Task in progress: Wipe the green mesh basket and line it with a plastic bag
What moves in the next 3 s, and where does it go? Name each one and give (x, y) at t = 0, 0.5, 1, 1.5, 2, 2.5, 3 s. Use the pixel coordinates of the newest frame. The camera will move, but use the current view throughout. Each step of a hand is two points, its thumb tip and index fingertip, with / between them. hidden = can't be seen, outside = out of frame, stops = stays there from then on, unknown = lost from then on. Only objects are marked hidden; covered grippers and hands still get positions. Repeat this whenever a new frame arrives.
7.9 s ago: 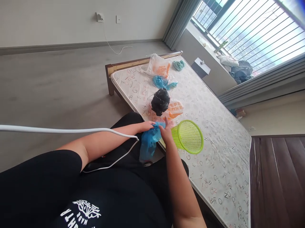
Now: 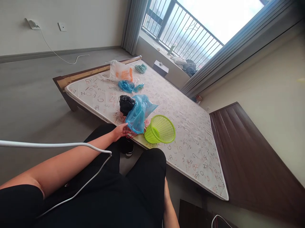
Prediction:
blue plastic bag with red drawstring: (139, 113) (139, 114) (141, 112) (141, 122) (147, 133) (145, 137) (145, 155)
left hand: (128, 124)/(130, 127) (128, 122)/(129, 126) (135, 132)/(137, 131) (133, 143)/(138, 141) (140, 145)/(140, 130) (136, 144)/(139, 141) (139, 138)/(147, 131)
right hand: (164, 175)/(156, 176) (166, 179)/(159, 177) (165, 164)/(163, 168) (142, 143)/(141, 142) (162, 146)/(160, 136) (168, 143)/(166, 135) (173, 148)/(170, 138)

